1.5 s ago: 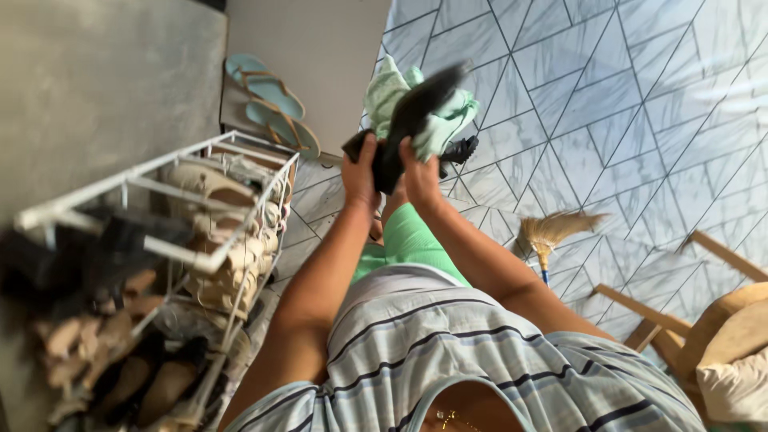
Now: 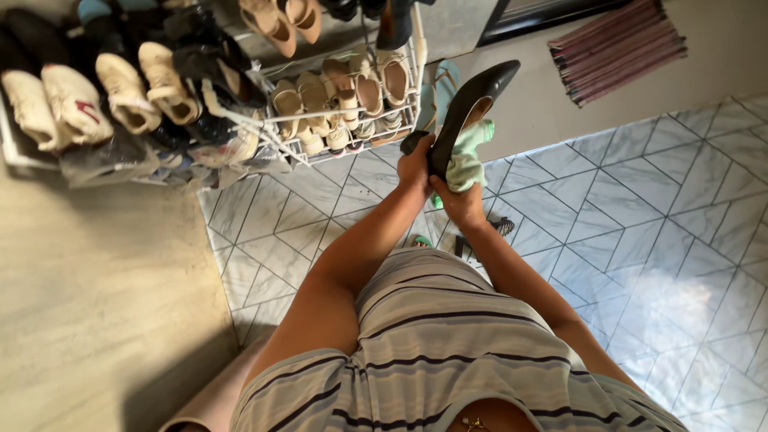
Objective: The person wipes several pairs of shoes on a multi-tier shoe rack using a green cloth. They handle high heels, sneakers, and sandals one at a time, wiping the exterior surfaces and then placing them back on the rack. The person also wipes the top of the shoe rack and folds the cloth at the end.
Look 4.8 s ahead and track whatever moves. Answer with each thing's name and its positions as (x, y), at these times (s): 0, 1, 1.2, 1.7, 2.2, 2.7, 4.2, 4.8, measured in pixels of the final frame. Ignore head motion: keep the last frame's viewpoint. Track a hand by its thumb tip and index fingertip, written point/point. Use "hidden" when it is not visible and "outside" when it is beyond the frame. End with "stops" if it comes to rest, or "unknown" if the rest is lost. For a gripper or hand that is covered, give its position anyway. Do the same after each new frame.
light green cloth: (468, 158) (499, 112) (470, 164) (451, 164) (473, 151) (432, 174) (374, 103) (373, 54)
black pointed block-heel pump: (466, 114) (456, 150) (456, 144) (436, 113) (455, 140) (412, 136) (349, 85) (349, 44)
beige strappy heeled sandal: (266, 24) (266, 24) (266, 24) (266, 24) (266, 24) (266, 24) outside outside
left hand: (428, 135)/(433, 145) (428, 158)/(418, 154) (424, 163)/(431, 167) (410, 150)/(431, 149) (428, 178)/(435, 184) (407, 167)/(421, 165) outside outside
right hand: (432, 178)/(438, 161) (534, 89)/(503, 86) (526, 104)/(491, 105) (444, 151)/(441, 150) (447, 160)/(444, 152) (410, 198)/(413, 179) (358, 117)/(363, 104) (353, 75)/(360, 54)

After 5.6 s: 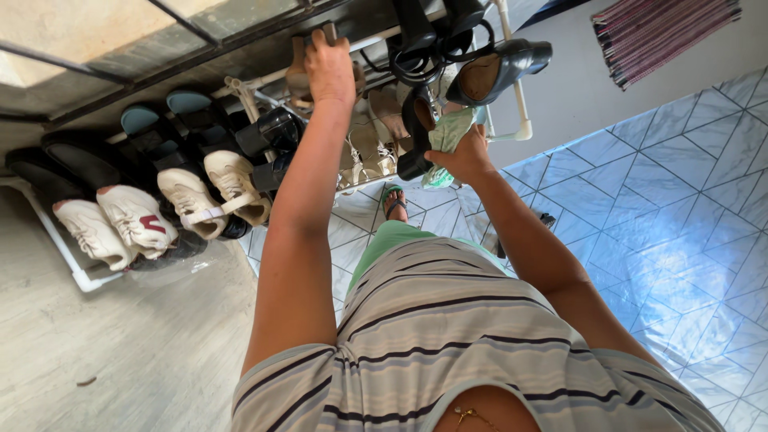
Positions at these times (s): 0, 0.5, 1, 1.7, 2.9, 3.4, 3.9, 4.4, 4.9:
light green cloth: (451, 137) (450, 140) (453, 139) (468, 147) (475, 159) (475, 158) (506, 165) (534, 185) (529, 178)
black pointed block-heel pump: (418, 130) (420, 139) (422, 136) (439, 146) (449, 163) (450, 169) (471, 156) (490, 184) (520, 196)
black pointed block-heel pump: (496, 72) (496, 72) (496, 72) (496, 72) (546, 61) (553, 65) (531, 104) stops
black ankle-strap heeled sandal: (414, 42) (396, 20) (397, 29) (392, 40) stops
black ankle-strap heeled sandal: (463, 26) (463, 26) (463, 26) (461, 2) (435, 31) stops
left hand: (341, 55)/(340, 45) (404, 42)/(416, 23) (386, 49)/(399, 31) (457, 26)/(469, 1) (525, 78)/(526, 41) (526, 99)/(522, 48) (458, 162)/(464, 174) (478, 188)/(481, 193) (510, 218)/(510, 215)
right hand: (429, 160)/(452, 125) (430, 169)/(441, 135) (434, 167)/(445, 131) (449, 178)/(459, 143) (457, 192)/(471, 155) (457, 192)/(471, 156) (487, 187)/(492, 166) (538, 198)/(532, 191) (539, 154)/(514, 158)

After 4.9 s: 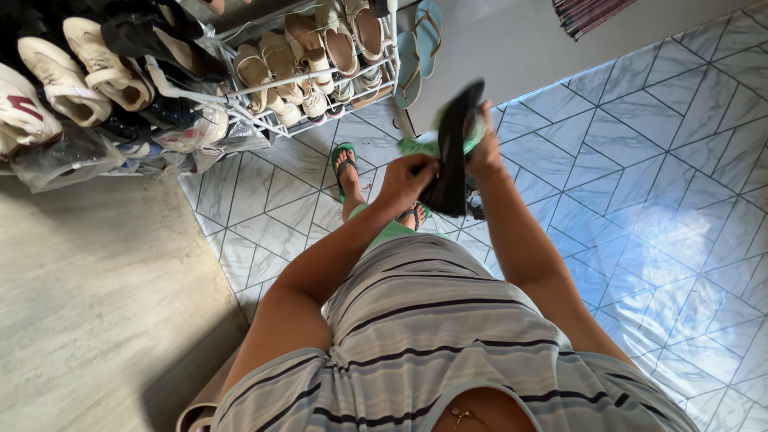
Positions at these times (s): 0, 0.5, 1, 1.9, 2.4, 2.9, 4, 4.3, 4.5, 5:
light green cloth: (469, 134) (443, 159) (423, 178) outside (433, 49) (382, 74) (467, 15) (454, 32) (459, 32) (481, 117)
black pointed block-heel pump: (454, 150) (380, 106) (407, 135) (370, 8) (350, 46) (354, 59) outside outside stops
black pointed block-heel pump: outside outside outside outside outside outside outside (423, 3) (427, 6) (430, 20)
left hand: (435, 167)/(438, 166) (362, 127)/(370, 133) (413, 147)/(393, 127) (366, 11)/outside (353, 29)/outside (341, 64)/(326, 54) outside outside outside (400, 27)/(383, 15)
right hand: (481, 108)/(456, 110) (448, 148)/(442, 137) (430, 113)/(421, 115) (407, 25)/outside (389, 68)/(402, 34) (371, 58)/(381, 31) (426, 29)/(453, 2) (438, 17)/(452, 26) (443, 17)/(454, 27) (492, 112)/(494, 106)

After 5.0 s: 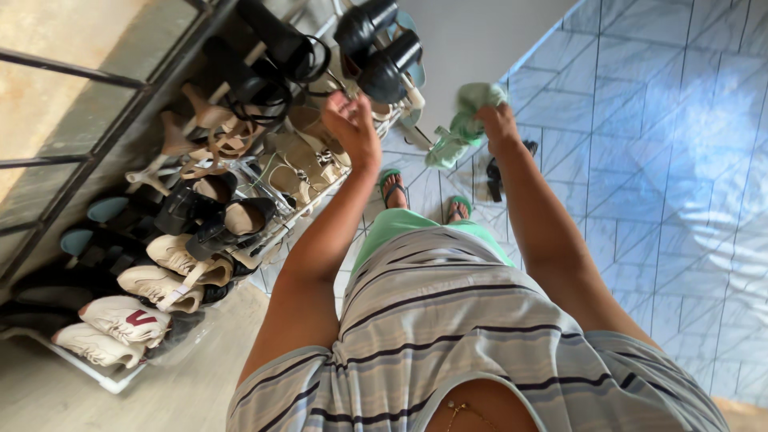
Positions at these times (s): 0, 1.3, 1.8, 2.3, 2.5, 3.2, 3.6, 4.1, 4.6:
light green cloth: (468, 120) (371, 250) (260, 307) (247, 301) (234, 306) (396, 253) (389, 208) (364, 173) (364, 171)
cream velcro-strap sneaker: (158, 288) (158, 288) (158, 288) (167, 291) (156, 291) (305, 286) (313, 182) (289, 146) (287, 144)
cream velcro-strap sneaker: (188, 259) (188, 259) (188, 259) (185, 268) (175, 271) (319, 268) (333, 157) (310, 121) (309, 117)
left hand: (366, 100)/(343, 92) (352, 260)/(331, 251) (208, 322)/(171, 323) (205, 314)/(190, 319) (197, 317)/(185, 326) (310, 332)/(300, 327) (344, 213)/(328, 215) (323, 168)/(310, 168) (321, 167)/(308, 167)
right hand: (477, 111)/(475, 103) (370, 233)/(371, 232) (249, 289)/(214, 278) (232, 293)/(227, 282) (227, 294)/(219, 287) (364, 276)/(355, 270) (367, 192)/(363, 181) (342, 151)/(338, 140) (341, 149)/(338, 138)

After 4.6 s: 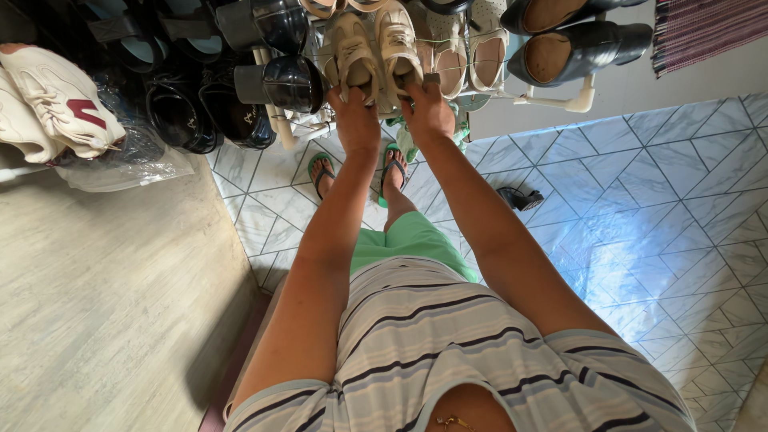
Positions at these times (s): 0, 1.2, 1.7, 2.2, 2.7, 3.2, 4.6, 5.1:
light green cloth: (408, 142) (426, 152) (427, 154) (458, 162) (554, 154) (544, 143) (411, 197) (243, 199)
cream velcro-strap sneaker: (353, 58) (369, 52) stops
left hand: (375, 107)/(363, 98) (413, 100)/(407, 96) (411, 103)/(406, 98) (461, 120)/(468, 99) (528, 139)/(542, 70) (526, 122)/(535, 75) (414, 195)/(404, 161) (219, 174)/(222, 175)
right hand: (403, 104)/(408, 92) (420, 113)/(427, 70) (422, 117)/(428, 71) (476, 139)/(474, 136) (544, 137)/(566, 99) (546, 119)/(564, 91) (409, 171)/(405, 158) (234, 172)/(225, 164)

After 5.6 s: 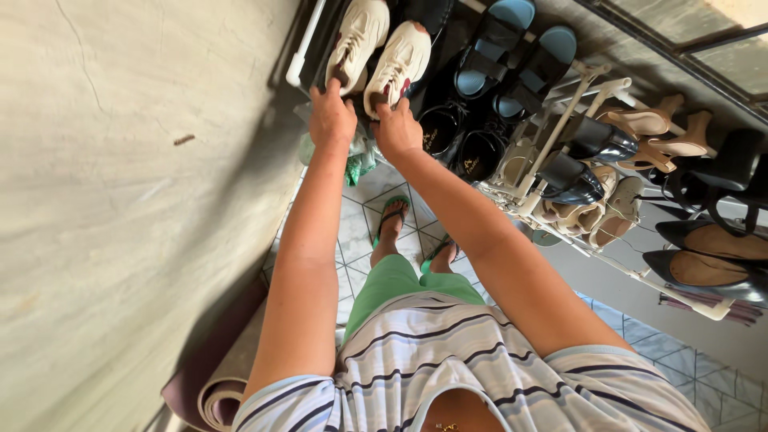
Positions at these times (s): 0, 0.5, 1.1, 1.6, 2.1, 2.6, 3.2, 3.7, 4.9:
light green cloth: (354, 158) (357, 168) (456, 258) (594, 275) (557, 241) (556, 240) (591, 260) (592, 261) (532, 296)
white sneaker with maroon logo: (355, 46) (365, 76) (569, 273) (679, 241) (656, 224) (651, 221) (642, 217) (640, 213) (604, 203)
white sneaker with maroon logo: (398, 67) (403, 99) (542, 284) (662, 247) (667, 237) (664, 229) (658, 224) (657, 224) (626, 221)
left hand: (350, 101)/(338, 83) (353, 136)/(347, 133) (483, 285)/(487, 274) (617, 254)/(613, 243) (603, 244)/(602, 232) (603, 246)/(600, 231) (602, 245)/(601, 232) (602, 247)/(605, 229) (557, 299)/(559, 284)
right hand: (374, 128)/(378, 106) (392, 165)/(402, 147) (510, 309)/(520, 300) (617, 270)/(636, 265) (625, 257)/(645, 251) (625, 251)/(645, 244) (622, 250)/(639, 246) (622, 252)/(640, 247) (536, 301)/(549, 296)

